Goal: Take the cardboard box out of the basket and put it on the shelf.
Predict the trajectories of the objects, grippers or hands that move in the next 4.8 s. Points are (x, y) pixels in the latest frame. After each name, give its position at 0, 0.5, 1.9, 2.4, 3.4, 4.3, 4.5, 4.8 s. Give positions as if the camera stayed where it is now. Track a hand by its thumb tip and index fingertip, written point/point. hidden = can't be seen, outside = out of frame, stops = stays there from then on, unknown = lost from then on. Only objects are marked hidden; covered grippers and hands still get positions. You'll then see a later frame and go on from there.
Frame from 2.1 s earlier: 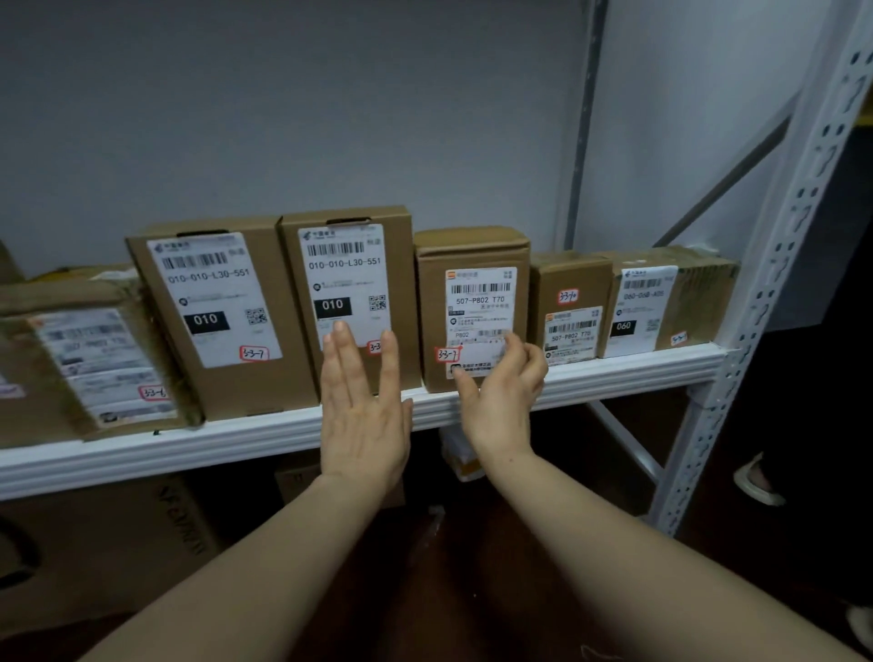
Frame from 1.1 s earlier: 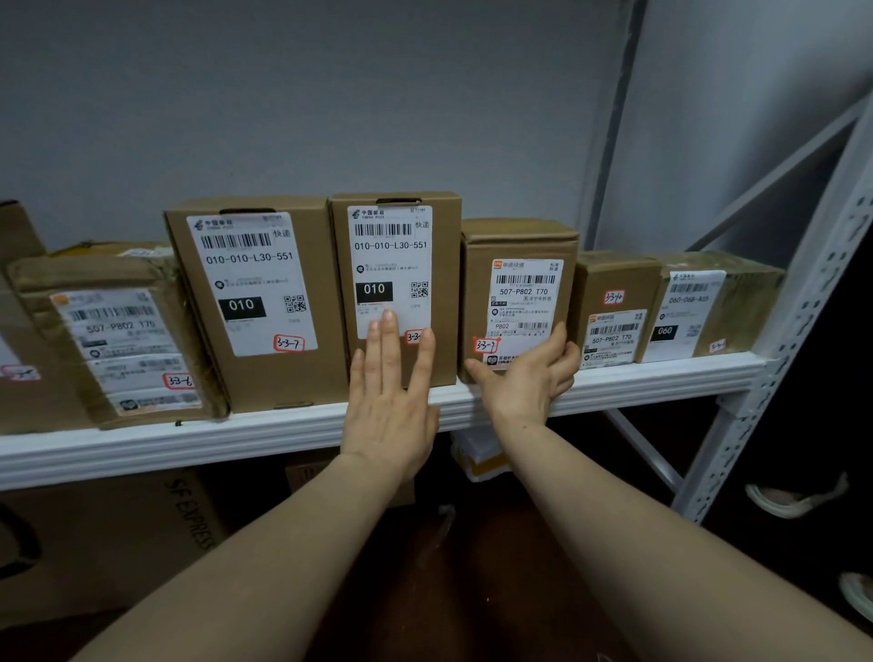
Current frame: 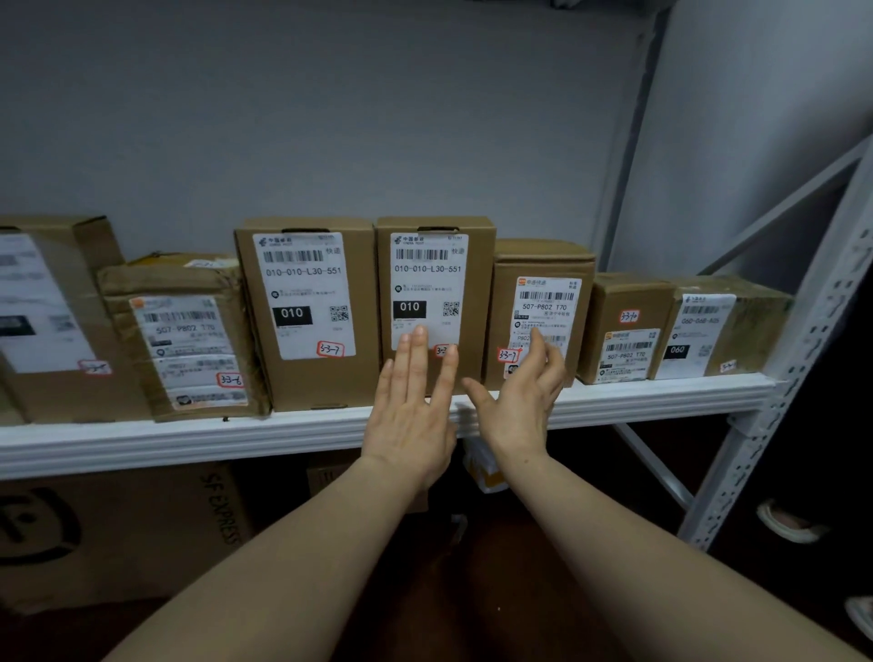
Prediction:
left hand: (457, 408)/(446, 334) (374, 419)/(345, 341) (290, 374)/(175, 347) (293, 371)/(178, 346) (305, 381)/(260, 352) (329, 258)/(314, 191) (329, 260)/(310, 194) (335, 265)/(310, 192)
right hand: (467, 377)/(537, 326) (420, 379)/(445, 342) (352, 372)/(401, 358) (353, 371)/(401, 356) (361, 380)/(368, 369) (384, 216)/(397, 200) (393, 219)/(396, 203) (394, 224)/(398, 204)

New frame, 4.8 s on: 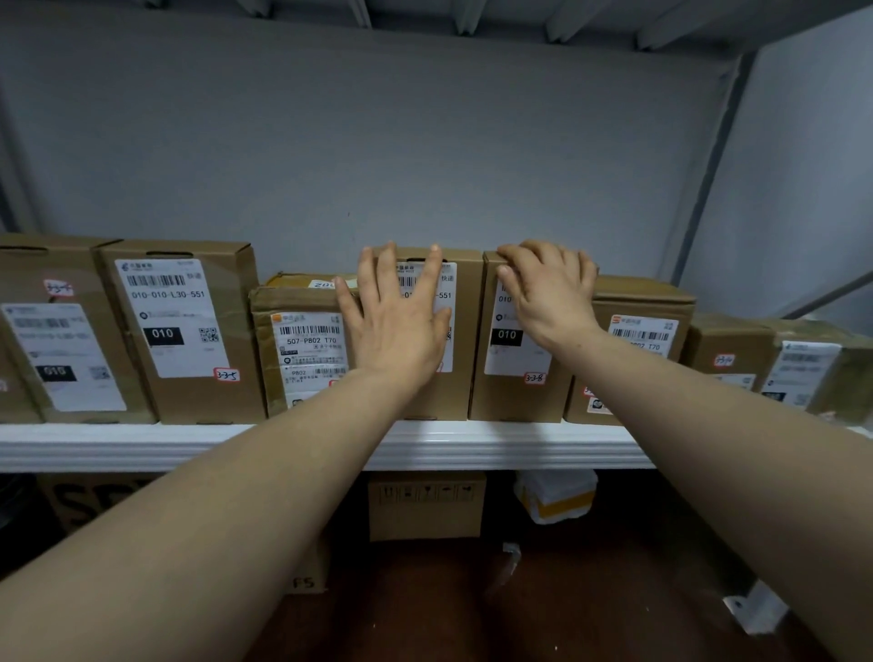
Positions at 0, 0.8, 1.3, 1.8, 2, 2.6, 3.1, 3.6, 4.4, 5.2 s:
worn taped cardboard box with orange-logo label: (306, 347) (306, 347) (306, 347) (313, 352) (315, 351) (327, 349) (334, 346) (328, 347) (312, 365) (312, 365)
left hand: (447, 298)/(431, 231) (253, 399)/(180, 350) (171, 383)/(55, 358) (164, 388)/(35, 369) (166, 369)/(35, 342) (158, 373)/(32, 335) (160, 373)/(40, 339) (151, 381)/(42, 342) outside outside
right hand: (503, 262)/(502, 242) (258, 423)/(249, 392) (231, 387)/(310, 364) (221, 410)/(315, 386) (217, 400)/(313, 382) (227, 390)/(313, 376) (229, 389)/(314, 373) (216, 401)/(294, 373) outside outside

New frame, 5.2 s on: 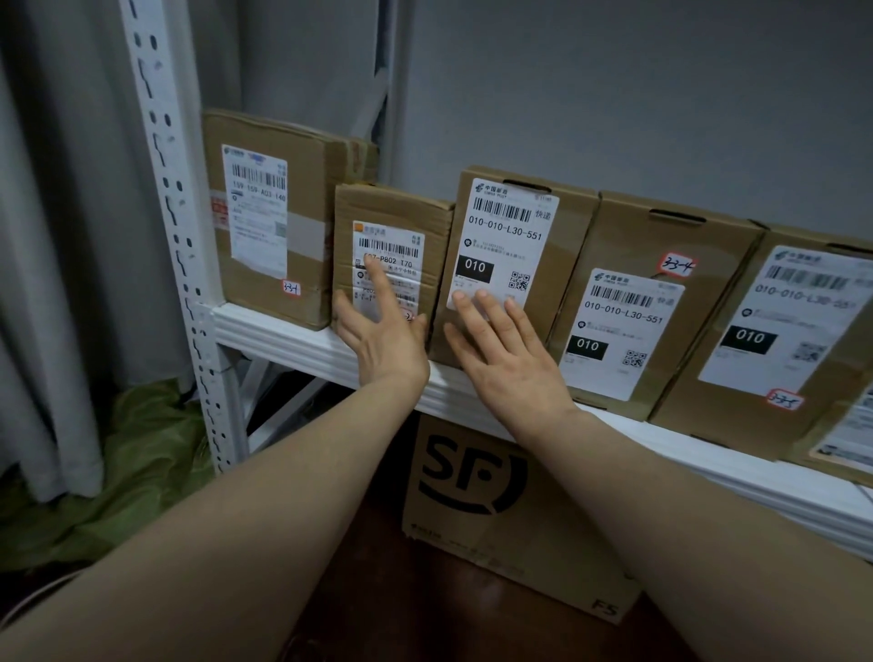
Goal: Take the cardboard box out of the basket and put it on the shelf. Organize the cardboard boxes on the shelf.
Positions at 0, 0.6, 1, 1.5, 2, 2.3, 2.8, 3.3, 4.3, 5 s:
left hand: (418, 312)/(364, 252) (417, 315)/(357, 260) (293, 282)/(246, 236) (273, 284)/(219, 236) (277, 302)/(232, 261) (371, 427)/(355, 387) (809, 585)/(775, 534) outside unknown
right hand: (494, 366)/(464, 318) (483, 363)/(458, 324) (355, 341)/(342, 320) (296, 322)/(284, 295) (330, 352)/(328, 338) (427, 471)/(418, 461) (844, 579)/(814, 540) outside unknown

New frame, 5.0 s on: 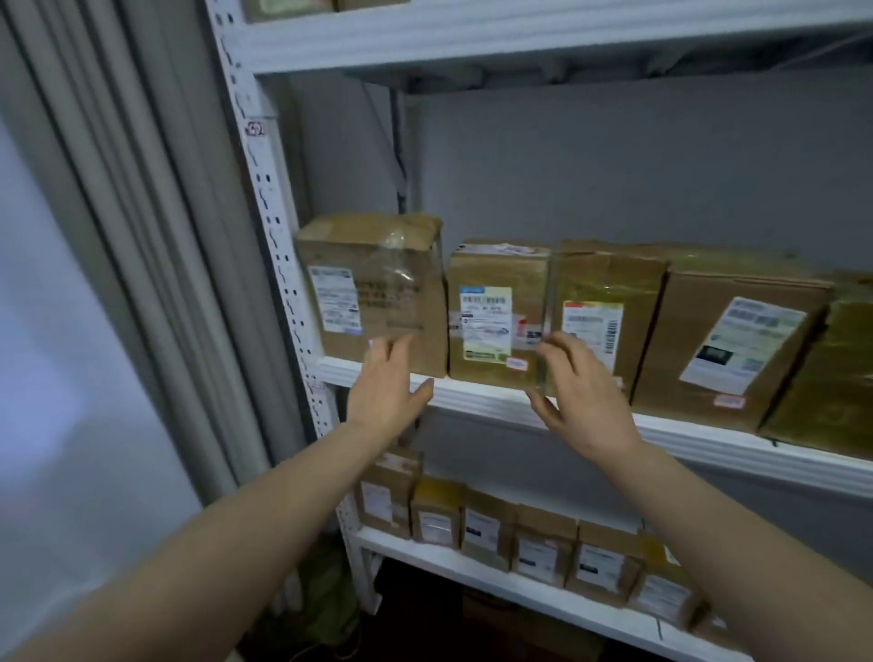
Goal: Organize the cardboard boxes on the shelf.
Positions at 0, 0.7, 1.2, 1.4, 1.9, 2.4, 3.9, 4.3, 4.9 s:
left hand: (430, 376)/(408, 329) (374, 296)/(373, 211) (371, 286)/(379, 217) (370, 284)/(380, 215) (376, 290)/(378, 211) (401, 288)/(413, 198) (567, 274)/(601, 223) (605, 292)/(631, 204) outside
right hand: (534, 400)/(537, 359) (474, 313)/(483, 233) (478, 311)/(480, 242) (477, 311)/(481, 243) (474, 309)/(482, 226) (538, 300)/(567, 194) (725, 317)/(720, 259) (727, 309)/(748, 220) outside

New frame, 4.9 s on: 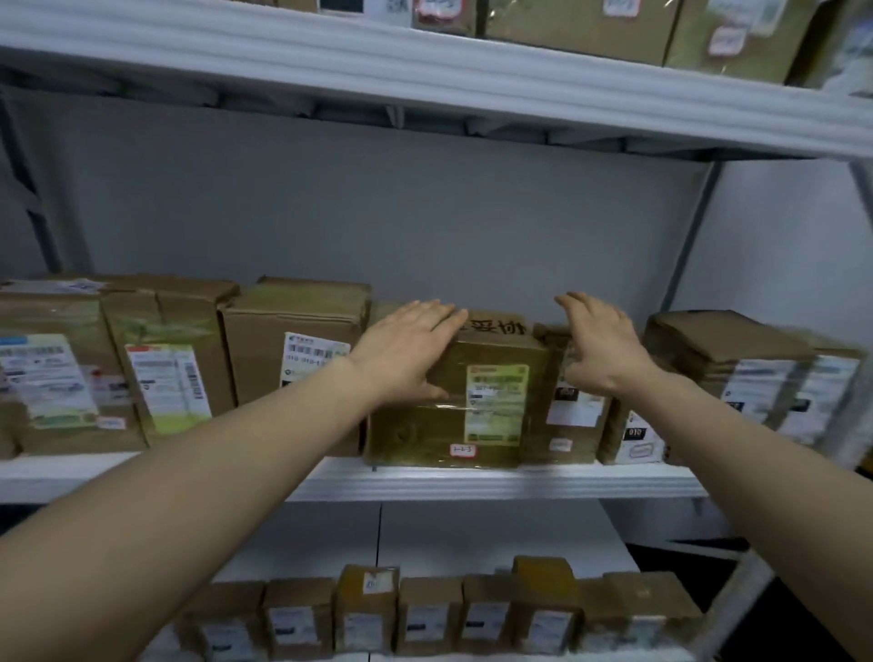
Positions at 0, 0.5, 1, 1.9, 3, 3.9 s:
wide yellow-taped box with black Chinese characters: (453, 393) (457, 390) (449, 384) (437, 382) stops
left hand: (456, 390)/(468, 296) (450, 384)/(460, 317) (430, 387)/(438, 333) (593, 420)/(615, 353) (650, 391)/(658, 350) (745, 386)/(756, 322)
right hand: (569, 365)/(558, 291) (570, 373)/(555, 309) (562, 372)/(551, 314) (665, 372)/(660, 300) (728, 378)/(711, 326) (811, 414)/(811, 322)

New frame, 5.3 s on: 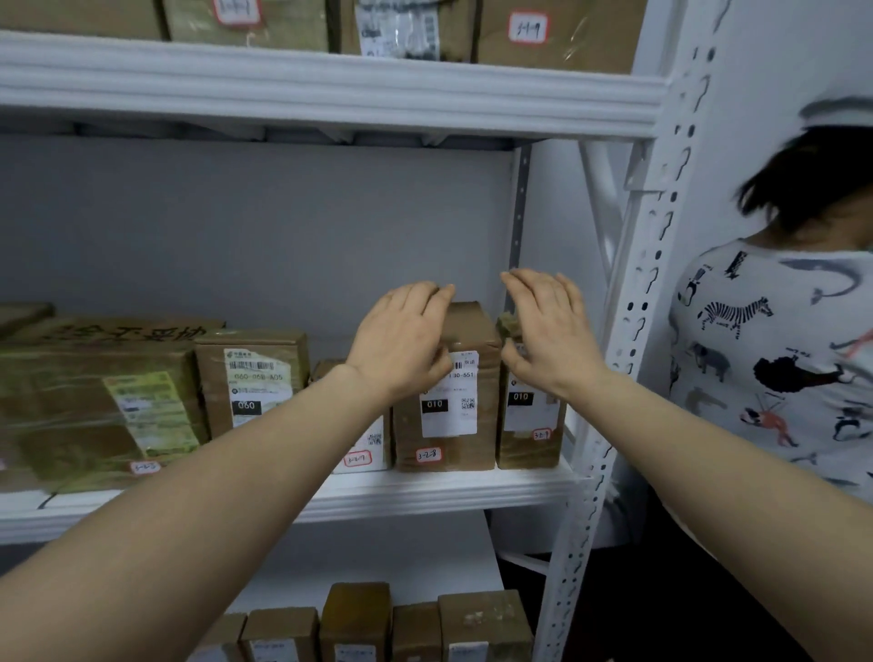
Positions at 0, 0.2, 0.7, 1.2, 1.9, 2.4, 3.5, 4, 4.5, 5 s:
left hand: (446, 346)/(446, 279) (435, 293)/(435, 249) (384, 50)/outside (426, 12)/outside (434, 44)/outside outside (117, 11)/outside outside outside outside
right hand: (512, 342)/(510, 274) (502, 288)/(500, 224) (528, 88)/(530, 42) (555, 38)/(553, 26) (553, 35)/(547, 38) outside (207, 24)/outside (223, 6)/outside outside outside

